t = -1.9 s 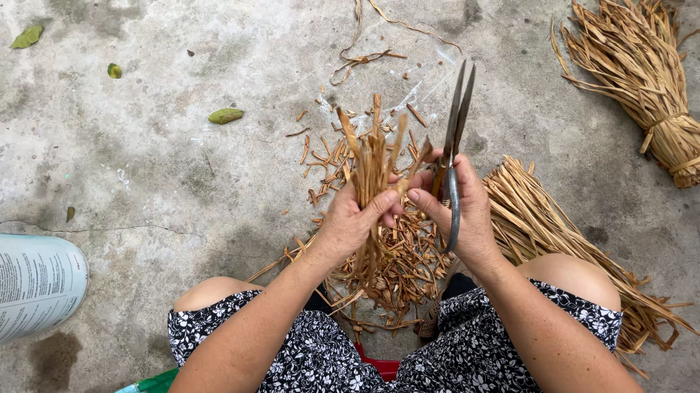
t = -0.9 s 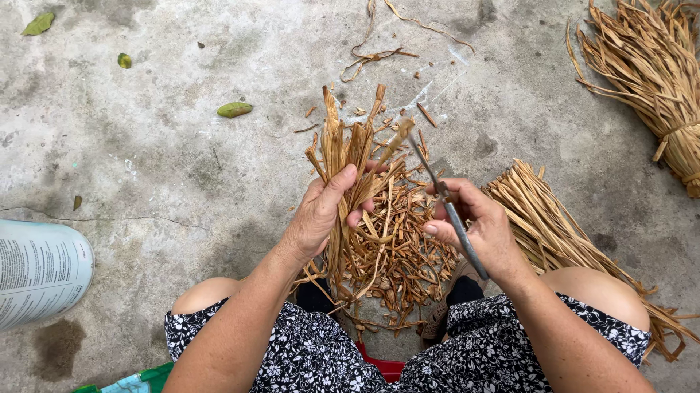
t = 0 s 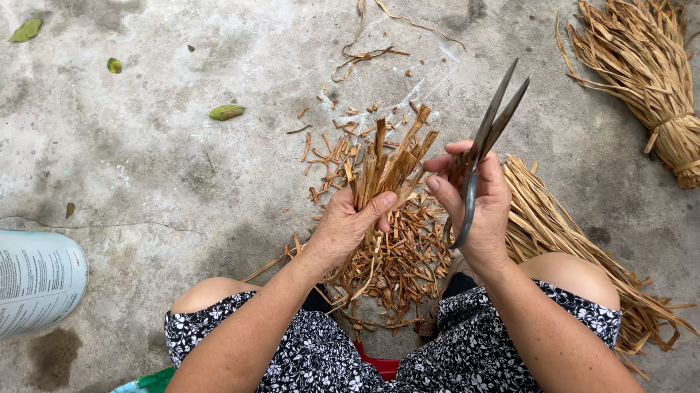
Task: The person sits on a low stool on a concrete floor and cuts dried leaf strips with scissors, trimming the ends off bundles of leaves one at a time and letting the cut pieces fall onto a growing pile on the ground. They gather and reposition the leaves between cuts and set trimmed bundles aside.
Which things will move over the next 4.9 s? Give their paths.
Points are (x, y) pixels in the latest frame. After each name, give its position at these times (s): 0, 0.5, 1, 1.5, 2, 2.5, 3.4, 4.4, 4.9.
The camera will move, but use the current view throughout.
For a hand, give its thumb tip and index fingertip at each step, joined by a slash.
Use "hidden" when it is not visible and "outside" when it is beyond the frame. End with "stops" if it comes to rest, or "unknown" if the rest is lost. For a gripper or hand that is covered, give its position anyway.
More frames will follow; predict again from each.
large metal scissors: (475, 159) (484, 161) (477, 150) (462, 163) (468, 165) (416, 180) (387, 180) (407, 163) (421, 138)
handful of dried leaf strips: (372, 194) (380, 195) (372, 198) (381, 200) (382, 201) (356, 191) (339, 185) (357, 191) (369, 195)
left hand: (392, 197)/(398, 199) (397, 196)/(403, 191) (391, 188)/(397, 194) (407, 202)/(398, 183) (409, 208)/(411, 190) (376, 184)/(376, 174) (361, 176)/(361, 174) (377, 189)/(382, 183) (383, 196)/(390, 199)
right hand: (430, 180)/(451, 151) (433, 177)/(458, 149) (434, 176)/(446, 146) (417, 186)/(431, 157) (417, 188)/(435, 154) (386, 207)/(411, 160) (366, 202)/(379, 173) (375, 185)/(389, 155) (387, 168)/(396, 139)

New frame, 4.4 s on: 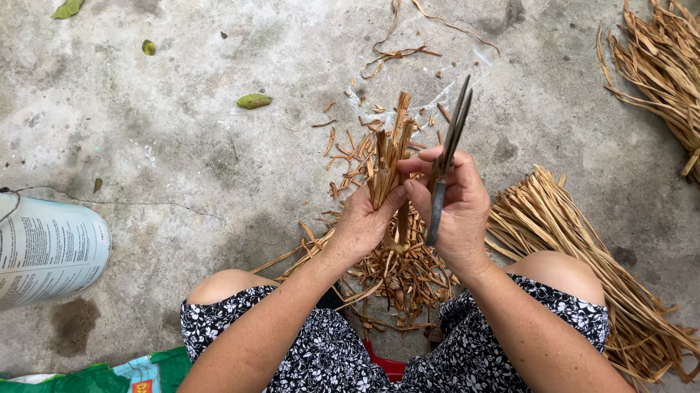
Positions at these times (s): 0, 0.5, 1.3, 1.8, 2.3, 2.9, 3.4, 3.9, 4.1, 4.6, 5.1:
large metal scissors: (442, 167) (457, 142) (448, 155) (409, 177) (441, 160) (436, 169) (414, 168) (464, 140) (439, 147) (429, 143) (483, 143)
handful of dried leaf strips: (386, 191) (397, 196) (364, 188) (366, 181) (365, 183) (376, 186) (385, 196) (396, 195) (380, 187) (355, 195) (380, 196)
left hand: (405, 190)/(410, 185) (412, 198)/(417, 201) (381, 181)/(386, 172) (380, 176)/(383, 166) (378, 172)/(386, 168) (391, 179)/(400, 167) (405, 202)/(412, 186) (405, 198)/(416, 183) (394, 197)/(402, 190) (367, 185)/(375, 189) (410, 210)/(407, 192)
right hand: (407, 187)/(424, 157) (420, 170)/(431, 142) (408, 177)/(425, 143) (383, 203)/(399, 171) (400, 185)/(416, 160) (403, 189)/(417, 158) (402, 186)/(416, 154) (421, 170)/(444, 134) (408, 173)/(428, 138) (402, 168)/(415, 141) (445, 155)/(452, 137)

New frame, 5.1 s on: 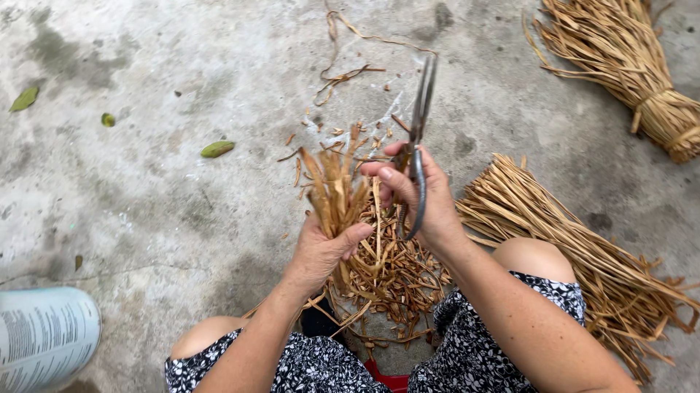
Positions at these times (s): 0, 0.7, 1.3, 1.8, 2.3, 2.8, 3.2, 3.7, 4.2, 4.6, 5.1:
large metal scissors: (415, 151) (421, 146) (411, 154) (410, 166) (403, 189) (386, 202) (393, 203) (398, 195) (406, 187) (411, 163) (421, 157)
handful of dried leaf strips: (337, 218) (321, 209) (316, 207) (332, 232) (325, 227) (320, 222) (322, 233) (329, 224) (350, 217) (352, 219) (346, 218)
left hand: (367, 226)/(363, 209) (338, 203)/(343, 197) (335, 199)/(346, 188) (353, 238)/(365, 228) (351, 222)/(351, 205) (340, 221)/(327, 201) (350, 238)/(349, 231) (357, 233)/(347, 226) (377, 206)/(356, 196) (375, 214)/(371, 194) (360, 203)/(368, 192)
right hand: (383, 170)/(387, 151) (385, 173)/(400, 142) (382, 182)/(392, 154) (395, 198)/(391, 155) (390, 226)/(389, 178) (382, 232)/(382, 198) (382, 232)/(381, 190) (384, 229)/(381, 188) (367, 216)/(379, 177) (378, 197)/(385, 165) (384, 188)/(392, 153)

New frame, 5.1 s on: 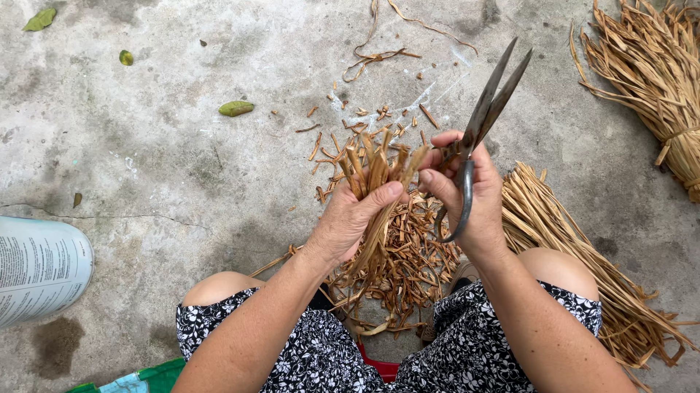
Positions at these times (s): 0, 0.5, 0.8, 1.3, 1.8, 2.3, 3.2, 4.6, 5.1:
large metal scissors: (467, 148) (406, 186) (407, 176) (450, 152) (421, 171) (421, 181) (382, 273) (413, 210) (419, 214)
handful of dried leaf strips: (375, 199) (366, 186) (369, 187) (358, 198) (353, 165) (400, 151) (346, 208) (344, 176) (338, 177)
left hand: (394, 186)/(401, 176) (379, 169)/(381, 161) (384, 170)/(386, 163) (391, 199)/(387, 186) (384, 163)/(378, 160) (359, 148)/(336, 107) (320, 118)/(326, 105) (360, 164)/(366, 175) (360, 165)/(364, 167)
right hand: (422, 174)/(437, 139) (381, 209)/(395, 169) (384, 198)/(392, 179) (424, 186)/(432, 149) (399, 206)/(404, 168) (387, 172)/(398, 143) (372, 294)/(365, 263) (406, 248)/(416, 201) (410, 249)/(412, 213)

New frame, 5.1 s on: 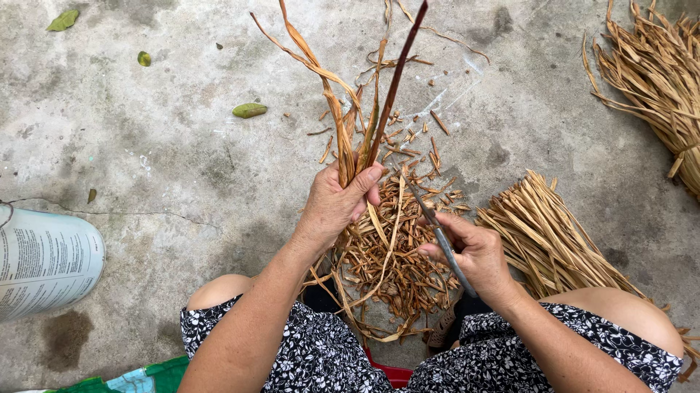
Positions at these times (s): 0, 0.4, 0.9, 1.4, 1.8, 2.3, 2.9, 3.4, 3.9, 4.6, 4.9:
large metal scissors: (432, 219) (442, 216) (434, 216) (457, 208) (464, 203) (466, 200) (441, 226) (438, 221) (442, 219) (472, 208) (430, 229)
handful of dried leaf strips: (353, 180) (353, 182) (360, 186) (354, 190) (352, 192) (356, 196) (359, 196) (368, 196) (368, 190) (357, 198) (373, 218)
left hand: (376, 169)/(380, 171) (370, 173)/(382, 175) (387, 181)/(389, 181) (381, 187)/(391, 191) (382, 192)/(388, 192) (382, 202)/(386, 197) (382, 187)/(389, 198) (385, 190)/(391, 200) (388, 186)/(385, 197) (362, 183)/(385, 191) (377, 199)/(399, 222)
right hand: (422, 253)/(425, 218) (425, 248)/(434, 204) (423, 249)/(432, 213) (443, 240)/(443, 202) (444, 232)/(447, 210) (444, 234)/(466, 191) (431, 257)/(430, 232) (425, 246)/(425, 230) (427, 256)/(441, 215) (464, 224)/(444, 214) (436, 264)/(409, 232)

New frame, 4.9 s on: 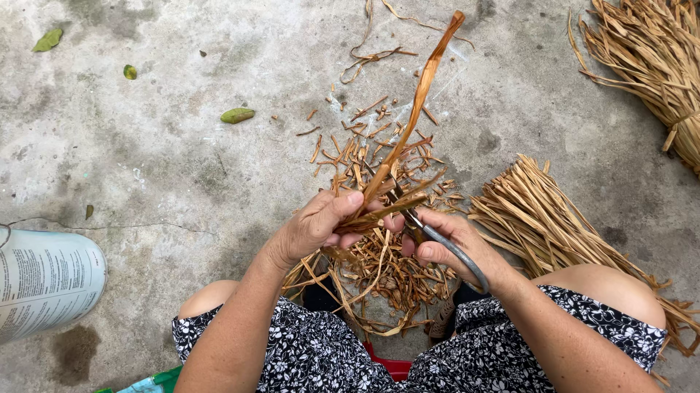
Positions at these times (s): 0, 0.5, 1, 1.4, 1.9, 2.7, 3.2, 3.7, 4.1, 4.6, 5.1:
large metal scissors: (413, 221) (459, 199) (415, 220) (418, 217) (454, 184) (400, 203) (568, 193) outside (628, 316) outside outside
handful of dried leaf strips: (355, 213) (339, 192) (350, 184) (360, 190) (346, 197) (367, 137) (520, 178) (673, 229) (584, 249) (576, 240) hidden
left hand: (357, 194)/(383, 216) (347, 177)/(355, 174) (363, 184)/(362, 163) (370, 187)/(369, 178) (355, 188)/(360, 184) (378, 147)/(383, 149) (477, 229)/(481, 186) (594, 212)/(613, 198) (534, 227)/(550, 212) (537, 236)/(549, 203) (387, 230)/(379, 219)
right hand: (419, 254)/(395, 225) (447, 214)/(433, 210) (403, 253)/(412, 224) (402, 239)/(411, 216) (436, 202)/(437, 186) (367, 226)/(383, 180) (522, 171)/(544, 139) outside (648, 289)/(641, 291) outside outside

